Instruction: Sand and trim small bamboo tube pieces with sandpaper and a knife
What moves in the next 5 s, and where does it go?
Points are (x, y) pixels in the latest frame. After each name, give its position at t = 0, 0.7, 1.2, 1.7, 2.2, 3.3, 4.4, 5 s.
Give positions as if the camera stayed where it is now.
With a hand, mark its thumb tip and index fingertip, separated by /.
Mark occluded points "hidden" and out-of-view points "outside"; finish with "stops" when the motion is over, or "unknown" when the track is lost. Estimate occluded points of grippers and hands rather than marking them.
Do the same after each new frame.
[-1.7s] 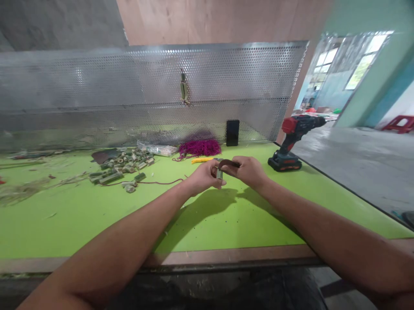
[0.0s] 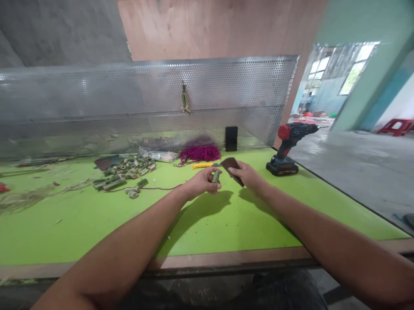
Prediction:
dark brown folded sandpaper: (232, 168) (226, 176) (229, 172) (228, 173) (229, 172) (226, 177) (229, 169) (230, 169)
left hand: (224, 187)/(222, 174) (225, 190)/(223, 180) (224, 188)/(221, 177) (226, 191)/(223, 179) (226, 191)/(223, 179) (225, 191)/(222, 180) (226, 190)/(225, 178) (227, 189)/(231, 171)
right hand: (226, 168)/(226, 169) (221, 178)/(228, 183) (221, 177)/(228, 182) (221, 177)/(229, 182) (222, 177)/(229, 182) (220, 180)/(229, 185) (222, 174)/(229, 179) (223, 173)/(227, 177)

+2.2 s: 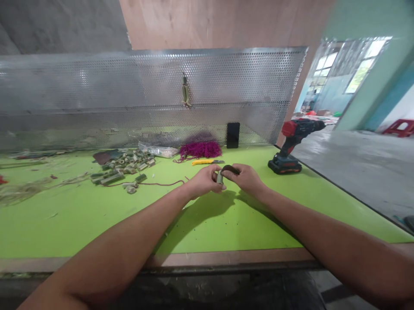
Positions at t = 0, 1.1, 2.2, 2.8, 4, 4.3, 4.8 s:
left hand: (226, 188)/(224, 176) (226, 189)/(223, 177) (226, 187)/(226, 175) (227, 187)/(232, 168) (227, 188)/(226, 179) stops

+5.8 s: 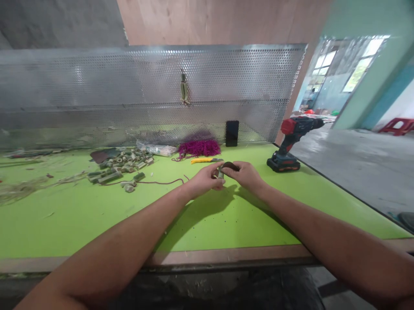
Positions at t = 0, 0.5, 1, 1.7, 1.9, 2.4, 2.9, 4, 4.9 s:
left hand: (226, 182)/(228, 165) (228, 184)/(227, 174) (225, 184)/(226, 172) (225, 185)/(226, 173) (225, 183)/(227, 171) (227, 185)/(227, 176) (228, 186)/(227, 177) (225, 186)/(225, 175) (224, 175)/(223, 162)

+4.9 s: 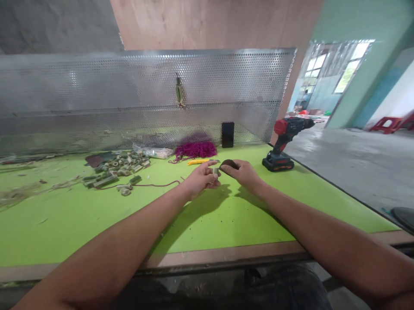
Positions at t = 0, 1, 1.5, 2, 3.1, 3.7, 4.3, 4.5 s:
dark brown folded sandpaper: (229, 163) (231, 161) (228, 163) (231, 162) (224, 170) (227, 164) (227, 168) (228, 164)

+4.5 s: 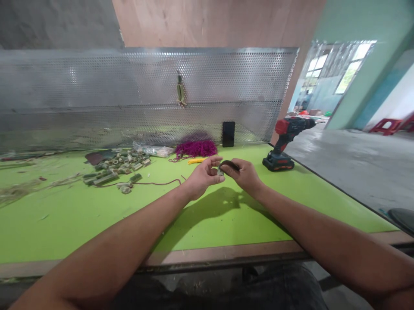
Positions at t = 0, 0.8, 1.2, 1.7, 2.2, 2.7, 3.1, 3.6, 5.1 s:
dark brown folded sandpaper: (229, 164) (227, 168) (228, 162) (226, 164) (228, 164) (227, 166) stops
left hand: (226, 179)/(223, 160) (226, 180)/(224, 159) (225, 180)/(224, 159) (224, 182)/(224, 161) (224, 182)/(224, 158) (224, 183)/(225, 158) (223, 182)/(223, 157) (224, 181)/(222, 156) (224, 184)/(227, 167)

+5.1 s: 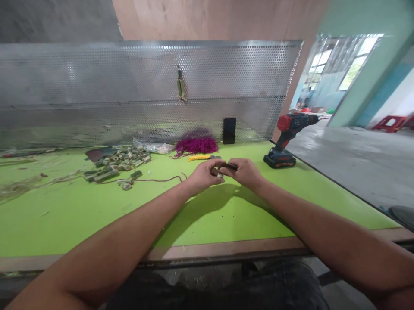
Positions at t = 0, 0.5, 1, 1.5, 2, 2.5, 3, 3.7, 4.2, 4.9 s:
left hand: (224, 181)/(227, 164) (224, 181)/(225, 166) (225, 181)/(226, 167) (223, 180)/(224, 169) (223, 182)/(223, 173) (225, 181)/(225, 168) (226, 182)/(226, 171) (224, 183)/(225, 173) (225, 184)/(226, 174) (227, 182)/(225, 169)

